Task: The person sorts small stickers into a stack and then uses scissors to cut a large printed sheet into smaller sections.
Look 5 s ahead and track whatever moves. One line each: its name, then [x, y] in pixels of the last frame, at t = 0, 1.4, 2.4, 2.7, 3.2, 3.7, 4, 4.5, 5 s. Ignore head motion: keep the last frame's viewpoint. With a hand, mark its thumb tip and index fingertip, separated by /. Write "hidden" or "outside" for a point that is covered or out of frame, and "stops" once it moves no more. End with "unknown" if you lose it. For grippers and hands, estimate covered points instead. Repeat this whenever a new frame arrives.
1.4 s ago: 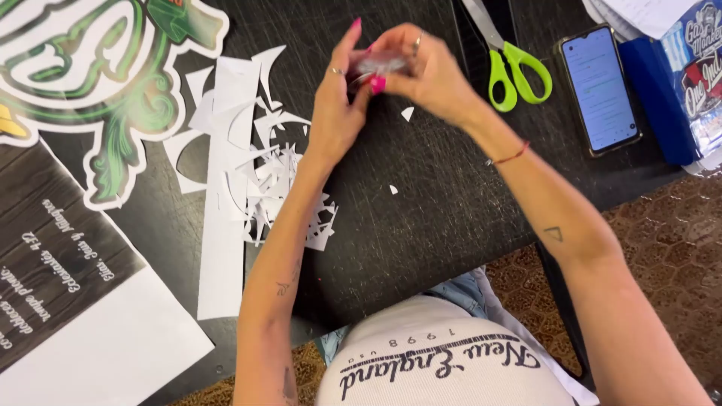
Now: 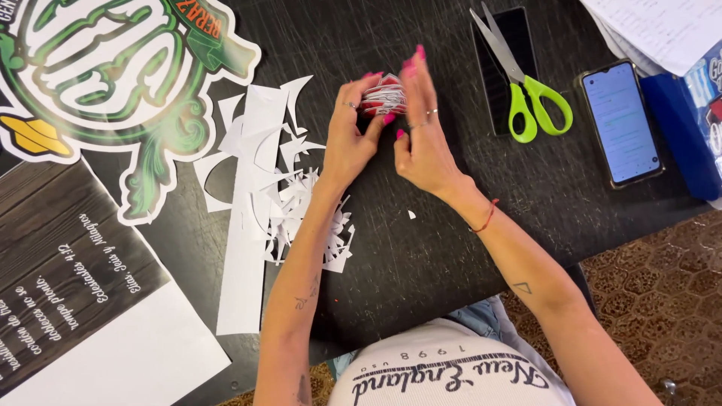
stack of red and white shield stickers: [384, 96] [381, 115] [334, 104] [331, 101] [325, 102] [329, 104] [327, 103] [334, 105] [335, 104]
left hand: [382, 118]/[381, 77] [388, 119]/[389, 82] [349, 98]/[351, 86] [348, 99]/[345, 83] [343, 108]/[333, 77] [351, 100]/[354, 84] [338, 101]/[341, 74] [342, 91]/[354, 70] [350, 100]/[340, 68]
right hand: [411, 135]/[409, 68] [391, 124]/[399, 95] [368, 93]/[385, 101] [358, 92]/[381, 94] [391, 111]/[392, 105] [383, 98]/[386, 89] [405, 122]/[432, 86] [384, 113]/[396, 121] [375, 109]/[385, 110]

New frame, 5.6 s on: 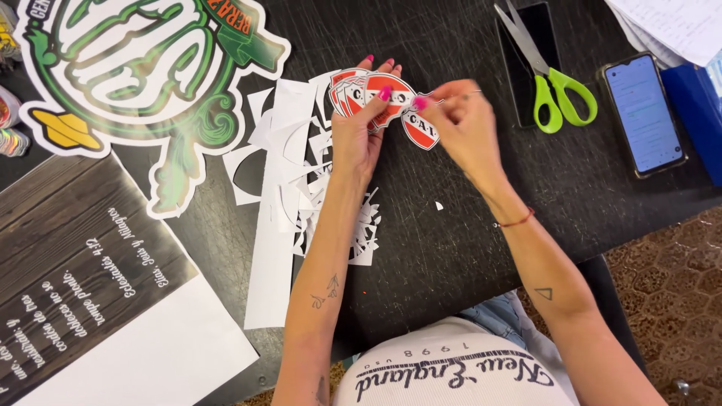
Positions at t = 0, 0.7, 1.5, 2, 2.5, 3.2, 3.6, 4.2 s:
left hand: [391, 93]/[371, 61] [394, 96]/[383, 78] [395, 95]/[384, 67] [395, 95]/[387, 69] [383, 93]/[373, 66] [397, 98]/[384, 70] [376, 93]/[371, 74] [373, 96]/[369, 71]
right hand: [414, 102]/[430, 99] [426, 111]/[433, 90] [396, 101]/[407, 105] [405, 97]/[415, 86] [429, 99]/[441, 94] [399, 107]/[418, 91] [425, 129]/[443, 100] [424, 125]/[448, 94]

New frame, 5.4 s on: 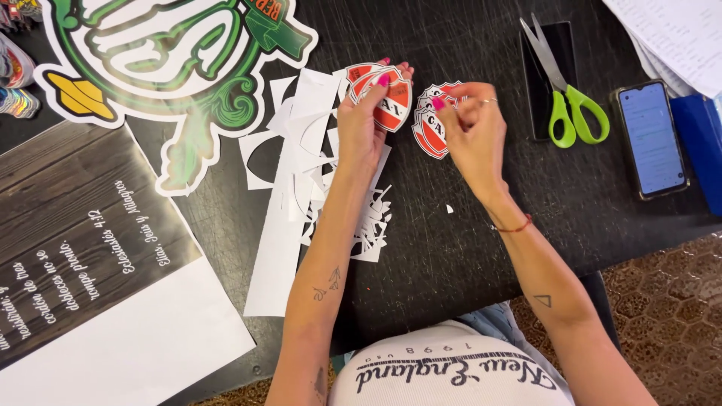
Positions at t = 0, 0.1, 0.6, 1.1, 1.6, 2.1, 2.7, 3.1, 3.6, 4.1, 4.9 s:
stack of red and white shield stickers: [378, 94] [384, 94] [376, 89] [403, 94] [367, 89] [368, 89] [368, 87] [373, 88] [381, 89] [355, 76] [418, 111]
left hand: [390, 82]/[392, 65] [403, 87]/[399, 64] [395, 85]/[385, 63] [424, 97]/[412, 74] [381, 96]/[385, 71] [385, 83]/[372, 69] [378, 90]/[368, 77] [381, 75]/[381, 60] [399, 86]/[384, 59] [366, 78]/[351, 73] [413, 132]/[395, 89]
right hand: [442, 107]/[452, 98] [410, 112]/[430, 95] [435, 110]/[458, 102] [421, 115]/[440, 89] [468, 90]/[472, 71] [462, 93]/[453, 62] [446, 121]/[413, 103] [440, 87]/[454, 96] [400, 107]/[421, 89] [436, 122]/[438, 116] [447, 124]/[455, 93]

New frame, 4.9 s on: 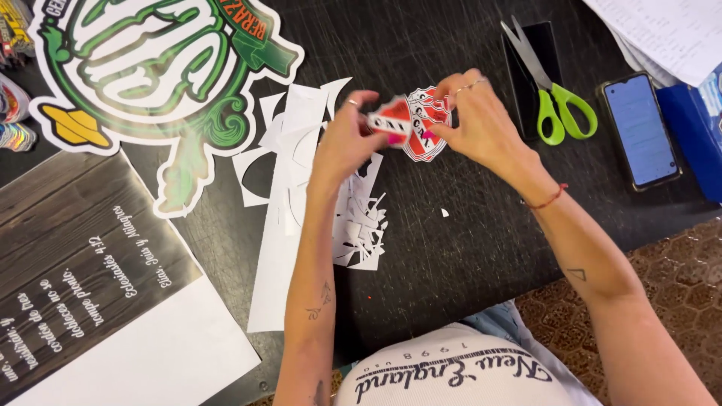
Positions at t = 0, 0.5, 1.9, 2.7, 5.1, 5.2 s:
stack of red and white shield stickers: [404, 120] [439, 121] [415, 106] [420, 112] [433, 39] [433, 39]
green-handled scissors: [548, 89] [548, 89] [548, 89] [548, 89] [541, 148] [516, 136]
large wood-pattern printed sheet with text: [96, 288] [96, 288] [96, 288] [96, 288] [54, 380] [51, 391]
left hand: [400, 141]/[380, 99] [428, 137]/[442, 82] [416, 133]/[412, 91] [406, 135]/[413, 99] outside outside
right hand: [433, 130]/[438, 99] [453, 194]/[483, 141] [402, 140]/[414, 96] [439, 131]/[429, 87] [550, 147]/[520, 130] [532, 172]/[496, 156]

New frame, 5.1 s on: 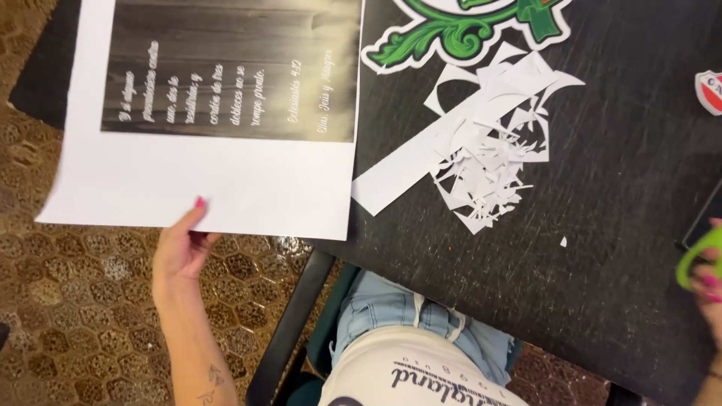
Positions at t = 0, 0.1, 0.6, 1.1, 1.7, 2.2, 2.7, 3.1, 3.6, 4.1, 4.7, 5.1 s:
green-handled scissors: [704, 257] [706, 226] [564, 207] [654, 214] [632, 232] [673, 237] [672, 234] [658, 231] [645, 233] [644, 232] outside [718, 221]
large wood-pattern printed sheet with text: [214, 96] [210, 101] [178, 94] outside [429, 10] [413, 39] [423, 47] [419, 46] [419, 49] [419, 49] [429, 60] [425, 63]
left hand: [207, 205]/[209, 203] [210, 211]/[193, 195] [200, 242]/[209, 255] [363, 154]/[363, 155] [356, 206]/[363, 206] [341, 205]/[332, 226] [367, 206]/[341, 149] [370, 201]/[348, 143] [361, 203]/[361, 188] [362, 204]/[348, 159] [362, 208]/[352, 170] [366, 208]/[352, 154]
right hand: outside/[715, 221] [721, 249]/[683, 220] [528, 237]/[519, 198] [569, 246]/[580, 191] [540, 255]/[540, 224] [582, 274]/[569, 223] [554, 256]/[556, 230] [548, 253]/[547, 234] [535, 257]/[541, 237] [530, 257]/[542, 237] [599, 256]/[586, 221] [584, 247]/[579, 219]

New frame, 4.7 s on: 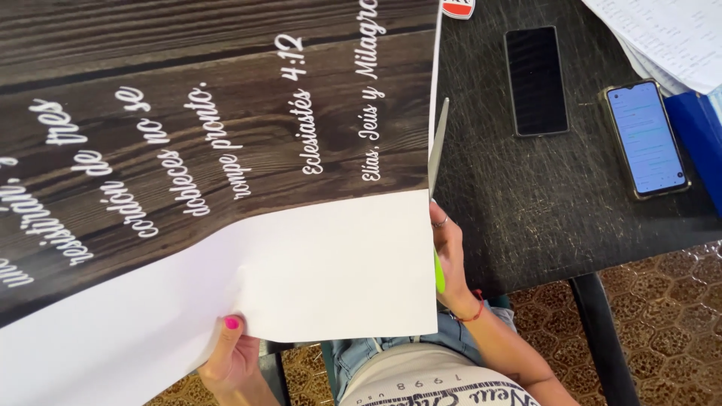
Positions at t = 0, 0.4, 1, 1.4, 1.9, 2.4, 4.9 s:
green-handled scissors: [433, 197] [427, 196] [427, 197] [429, 179] [437, 180] [436, 180] [404, 196]
large wood-pattern printed sheet with text: [190, 169] [185, 176] [181, 180] [180, 182] [189, 186] [189, 188] hidden
left hand: [236, 320]/[191, 307] [234, 322]/[179, 296] [232, 326]/[180, 286] [232, 326]/[175, 281] [229, 329]/[185, 289] [230, 328]/[185, 285] unknown
right hand: [415, 243]/[403, 207] [401, 242]/[398, 208] [397, 242]/[398, 211] [403, 246]/[398, 211] [411, 224]/[405, 188] [405, 225]/[401, 196] [378, 232]/[378, 209]

